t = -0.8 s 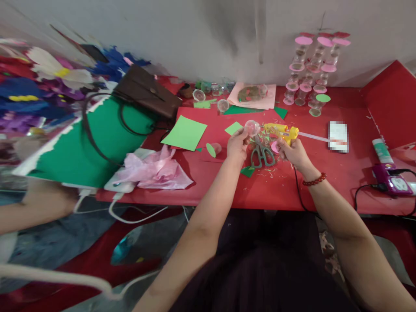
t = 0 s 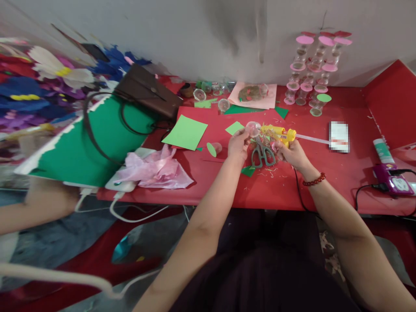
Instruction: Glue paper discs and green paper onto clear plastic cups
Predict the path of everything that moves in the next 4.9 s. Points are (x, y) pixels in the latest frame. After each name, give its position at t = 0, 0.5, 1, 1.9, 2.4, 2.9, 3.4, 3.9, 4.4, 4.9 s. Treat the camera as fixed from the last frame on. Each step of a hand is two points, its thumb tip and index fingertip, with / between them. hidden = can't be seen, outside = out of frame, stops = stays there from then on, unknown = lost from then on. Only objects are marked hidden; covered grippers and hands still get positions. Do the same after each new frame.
yellow hot glue gun: (283, 135) (286, 133) (304, 139) stops
clear plastic cup: (253, 130) (252, 130) (252, 128) (176, 105) (250, 118) (252, 123) (255, 122) stops
plastic cup with green disc: (214, 149) (214, 149) (214, 149) (214, 148) (278, 123) (272, 123) (272, 123) (270, 124) (269, 125) (266, 130)
left hand: (250, 130)/(246, 130) (248, 128)/(245, 129) (249, 127)/(246, 128) (161, 102)/(169, 107) (246, 113)/(243, 118) (251, 120)/(244, 127) (252, 122)/(245, 126) (253, 125)/(248, 121) (253, 129)/(251, 113) (246, 122)/(250, 114)
right hand: (271, 139)/(276, 151) (274, 135)/(280, 149) (313, 146)/(307, 139) (217, 153)/(211, 145) (285, 113)/(279, 122) (274, 120)/(271, 117) (279, 121)/(276, 121) (275, 124)/(273, 117) (271, 127)/(272, 118) unknown

